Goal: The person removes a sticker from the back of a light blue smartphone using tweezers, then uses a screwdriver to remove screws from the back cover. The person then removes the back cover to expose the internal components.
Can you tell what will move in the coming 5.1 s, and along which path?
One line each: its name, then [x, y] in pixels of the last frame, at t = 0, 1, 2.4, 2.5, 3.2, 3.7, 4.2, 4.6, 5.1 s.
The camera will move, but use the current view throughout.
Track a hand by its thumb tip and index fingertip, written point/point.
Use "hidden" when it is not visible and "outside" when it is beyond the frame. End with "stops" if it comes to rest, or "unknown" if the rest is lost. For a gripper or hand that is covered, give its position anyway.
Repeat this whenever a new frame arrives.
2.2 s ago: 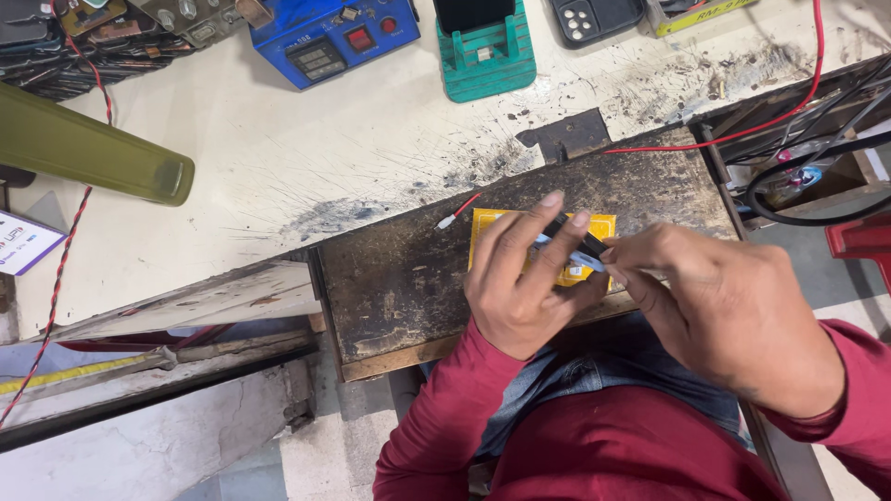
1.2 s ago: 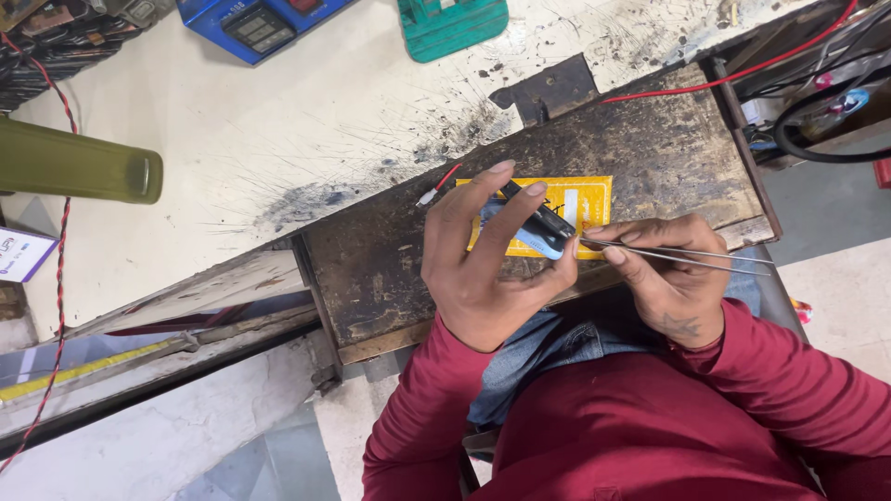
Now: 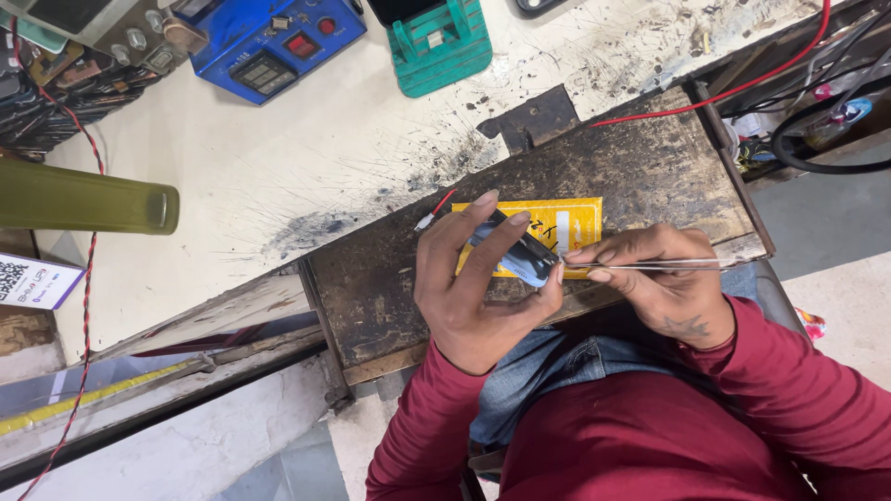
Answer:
black smartphone body: [522, 245] [534, 239] [488, 239] [497, 240] [547, 258] [594, 248] [609, 233] [616, 232] [618, 239]
light blue phone back cover: [512, 260] [523, 259] [478, 255] [485, 256] [535, 271] [585, 264] [599, 248] [604, 246] [608, 250]
metal tweezers: [643, 264] [648, 315] [657, 257] [650, 249] [576, 203] [557, 209] stops
yellow Meetoo packet: [529, 237] [529, 237] [529, 237] [529, 237] [529, 237] [529, 237] [509, 239] [456, 260] [456, 260]
left hand: [550, 266]/[517, 220] [559, 262]/[528, 217] [527, 263]/[483, 217] [533, 265]/[493, 219] [579, 293]/[502, 216] [606, 287]/[541, 220] [588, 273]/[539, 206] [588, 273]/[545, 202] [588, 277]/[550, 202]
right hand: [601, 270]/[612, 263] [587, 285]/[589, 275] [600, 258]/[613, 249] [604, 253]/[609, 244] [606, 260]/[605, 213] [625, 286]/[611, 232] [657, 267]/[641, 211] [665, 263]/[645, 206] [651, 311]/[617, 218]

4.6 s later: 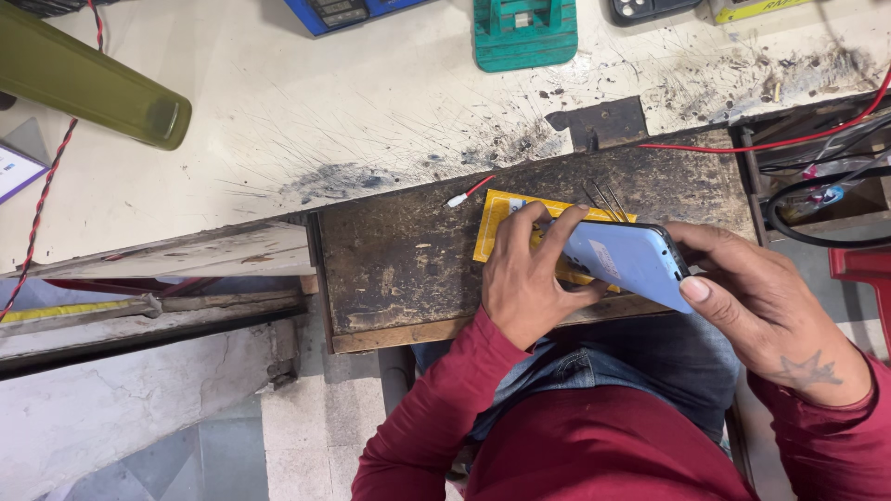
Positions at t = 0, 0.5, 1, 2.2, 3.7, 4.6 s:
black smartphone body: [640, 250] [645, 257] hidden [584, 268] [601, 376] [603, 396]
light blue phone back cover: [626, 262] [633, 265] [642, 251] [595, 255] [621, 385] [623, 406]
left hand: [599, 286]/[580, 208] [594, 291]/[581, 210] [618, 331]/[565, 204] [608, 335]/[579, 234] [608, 420]/[599, 351] [600, 436]/[605, 363]
right hand: [687, 287]/[673, 232] [671, 328]/[659, 235] [701, 280]/[717, 202] [614, 346]/[597, 272] [674, 374]/[624, 350] [700, 364]/[651, 336]

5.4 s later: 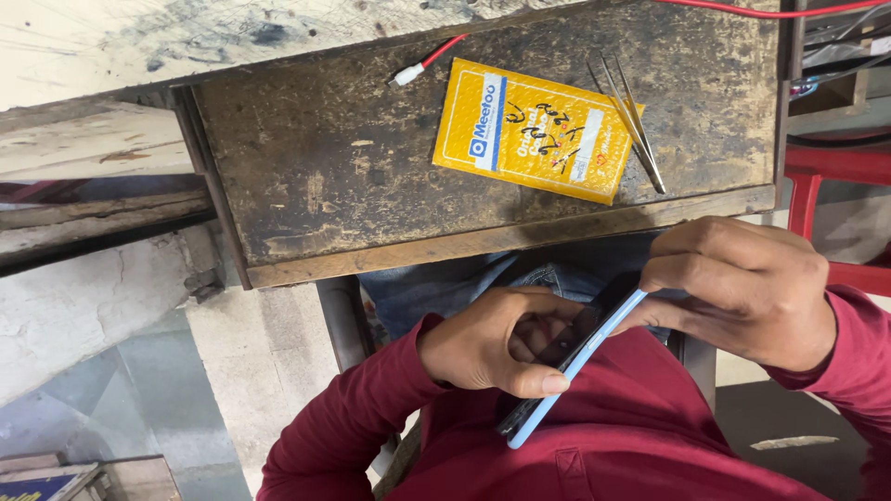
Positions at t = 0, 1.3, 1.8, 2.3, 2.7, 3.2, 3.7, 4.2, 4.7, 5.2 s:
black smartphone body: [571, 351] [535, 303] [535, 270] [545, 227] [539, 178] [541, 178] [536, 178] [530, 178] [533, 183] [533, 195]
light blue phone back cover: [585, 355] [558, 292] [563, 263] [563, 220] [554, 164] [556, 162] [553, 161] [554, 164] [558, 170] [557, 174]
left hand: [560, 387]/[596, 326] [530, 335]/[577, 253] [530, 301]/[575, 215] [545, 269]/[558, 162] [553, 230]/[531, 128] [557, 228]/[533, 127] [556, 227]/[527, 126] [558, 233]/[527, 123] [572, 253]/[470, 75] [567, 249]/[491, 89]
right hand: [631, 323]/[651, 276] [593, 263]/[637, 191] [590, 211]/[614, 162] [574, 246]/[594, 111] [556, 286]/[563, 141] [571, 273]/[561, 140] [573, 269]/[559, 141] [577, 271]/[559, 146] [572, 276]/[560, 147] [586, 269]/[563, 162]

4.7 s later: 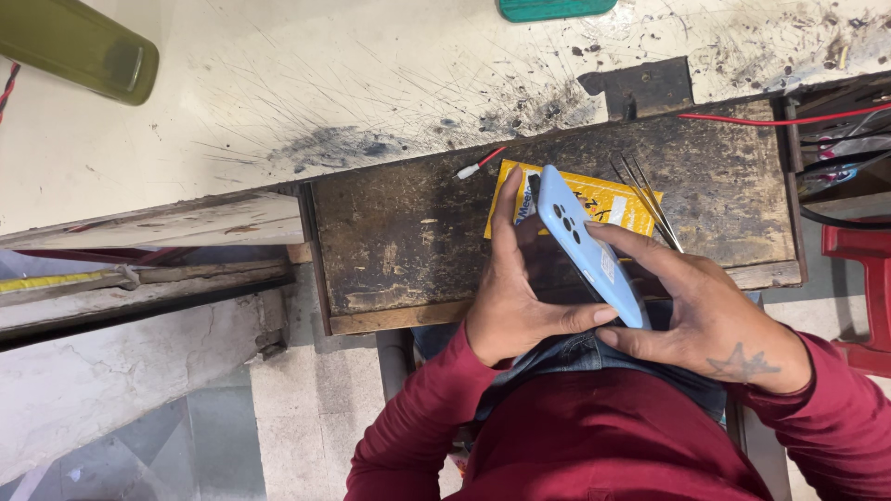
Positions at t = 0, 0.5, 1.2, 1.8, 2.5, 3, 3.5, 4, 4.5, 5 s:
black smartphone body: [571, 259] [572, 269] [578, 279] [577, 286] [577, 288] [577, 288] [578, 291] [575, 280] [573, 281] [584, 384]
light blue phone back cover: [592, 249] [592, 252] [591, 264] [590, 269] [593, 270] [594, 269] [594, 272] [588, 261] [590, 263] [607, 383]
left hand: [606, 318]/[518, 176] [601, 315]/[535, 186] [592, 312]/[533, 201] [586, 311]/[533, 208] [582, 315]/[533, 215] [585, 311]/[534, 211] [584, 310]/[532, 215] [581, 301]/[528, 197] [580, 306]/[528, 197] [583, 392]/[600, 275]
right hand: [609, 341]/[593, 230] [622, 335]/[596, 242] [621, 336]/[594, 253] [625, 340]/[590, 258] [632, 342]/[594, 265] [633, 341]/[597, 260] [635, 341]/[591, 260] [621, 335]/[590, 252] [612, 344]/[589, 247] [625, 361]/[608, 298]

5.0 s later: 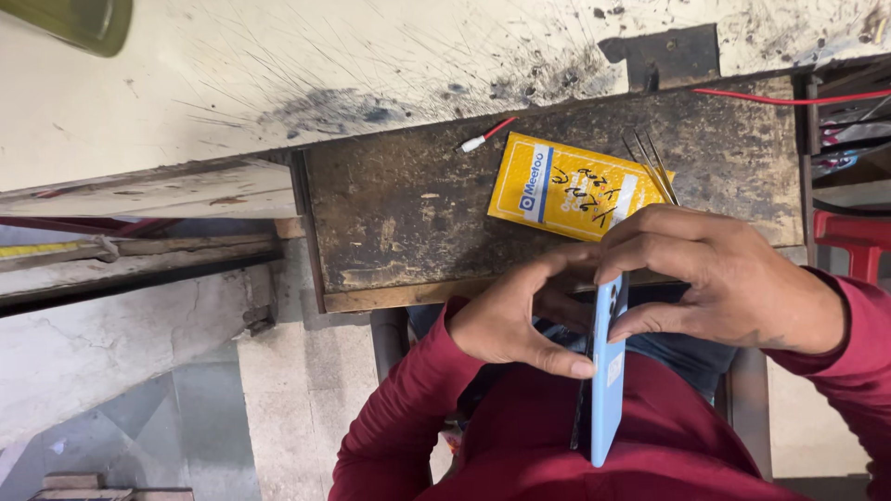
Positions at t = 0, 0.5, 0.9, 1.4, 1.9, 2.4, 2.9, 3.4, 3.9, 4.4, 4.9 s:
black smartphone body: [585, 365] [595, 374] [597, 382] [596, 387] [594, 393] [591, 393] [568, 343] [567, 228] [561, 227] [556, 225] [550, 216]
light blue phone back cover: [608, 365] [613, 376] [614, 386] [612, 391] [609, 398] [608, 396] [586, 331] [594, 205] [563, 205] [565, 202] [583, 181]
left hand: [584, 373]/[604, 255] [593, 397]/[619, 277] [593, 412]/[617, 302] [595, 419]/[621, 303] [590, 425]/[621, 306] [586, 417]/[622, 302] [557, 354]/[565, 231] [568, 283]/[494, 137] [502, 263]/[483, 243] [507, 271]/[478, 154] [511, 270]/[480, 162]
right hand: [627, 343]/[613, 278] [635, 358]/[626, 299] [638, 367]/[624, 315] [636, 382]/[623, 329] [632, 389]/[615, 336] [639, 390]/[610, 335] [610, 341]/[615, 243] [605, 294]/[636, 190] [600, 261]/[606, 184] [603, 257]/[609, 175] [591, 244]/[636, 163]

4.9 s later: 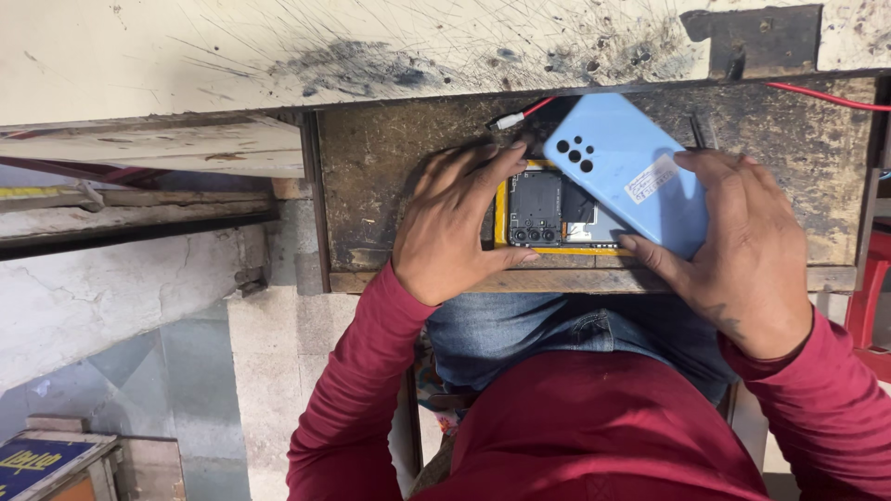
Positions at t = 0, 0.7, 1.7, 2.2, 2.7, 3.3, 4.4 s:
metal tweezers: [699, 134] [699, 134] [699, 134] [727, 169] [741, 163] stops
left hand: [533, 263]/[517, 142] [530, 259]/[526, 216] [502, 210]/[491, 200] [475, 181]/[471, 160] [512, 205]/[515, 174] [510, 201]/[514, 171] [531, 257]/[525, 156]
right hand: [626, 243]/[691, 159] [599, 296]/[572, 239] [686, 267]/[692, 236] [730, 210]/[750, 190] [843, 138]/[869, 125] outside outside

